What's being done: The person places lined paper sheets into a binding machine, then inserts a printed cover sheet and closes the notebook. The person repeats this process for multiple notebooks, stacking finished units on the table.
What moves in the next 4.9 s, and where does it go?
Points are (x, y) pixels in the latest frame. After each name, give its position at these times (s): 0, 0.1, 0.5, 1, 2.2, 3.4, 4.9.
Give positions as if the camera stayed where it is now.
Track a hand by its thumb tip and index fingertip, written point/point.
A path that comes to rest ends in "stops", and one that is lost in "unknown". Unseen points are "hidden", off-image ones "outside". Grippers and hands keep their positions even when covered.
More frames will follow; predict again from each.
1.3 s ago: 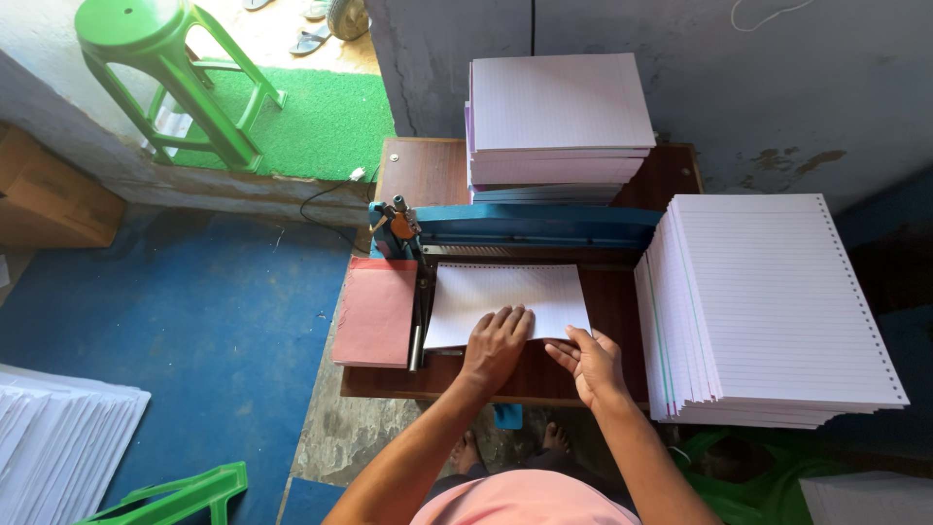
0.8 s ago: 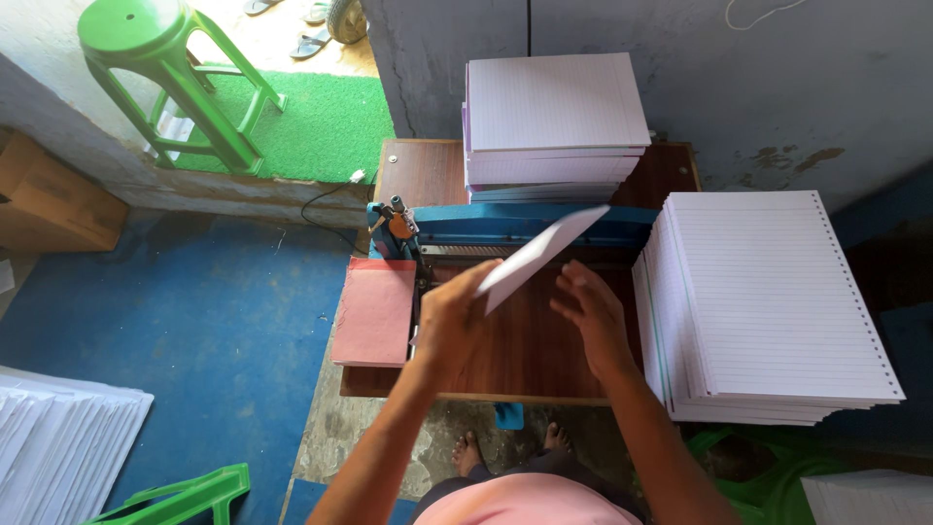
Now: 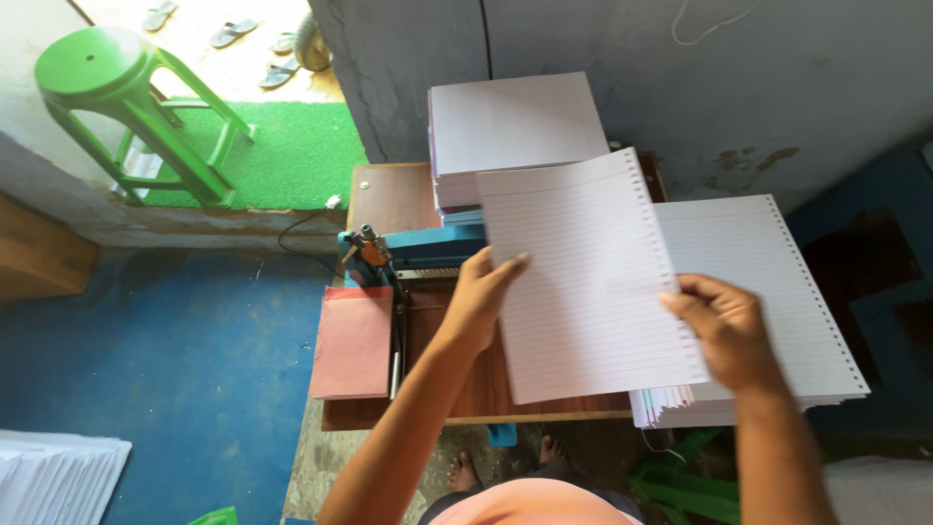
punched lined paper sheets: (586, 277) (633, 275) (755, 278) (749, 299) stops
lined sheets with printed cover: (516, 124) (516, 124) (516, 124) (516, 124) (516, 124) (520, 120) (516, 291)
left hand: (527, 258)/(529, 255) (559, 252)/(558, 252) (667, 252)/(661, 255) (661, 268)/(644, 257) (568, 199)/(550, 172) (551, 181)/(539, 153) (476, 273)/(483, 269)
right hand: (667, 302)/(659, 299) (714, 298)/(703, 288) (829, 304)/(825, 295) (810, 320)/(815, 308) (736, 153)/(717, 159) (604, 124)/(602, 132) (579, 282)/(580, 276)

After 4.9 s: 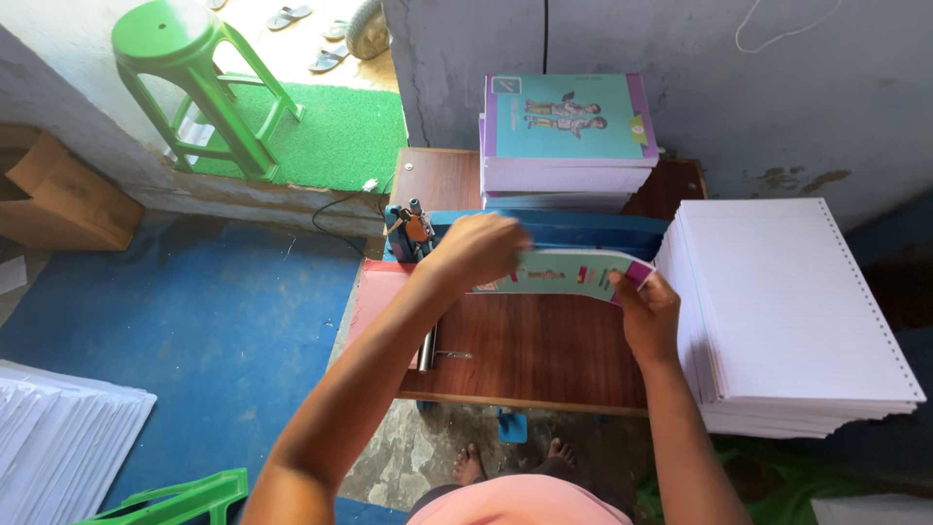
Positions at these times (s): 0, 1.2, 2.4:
lined sheets with printed cover: (554, 273) (555, 299) (550, 299)
left hand: (512, 256)/(519, 253) (480, 291)/(486, 283) (474, 287)/(477, 283)
right hand: (613, 276)/(614, 271) (617, 309)/(615, 300) (636, 304)/(636, 295)

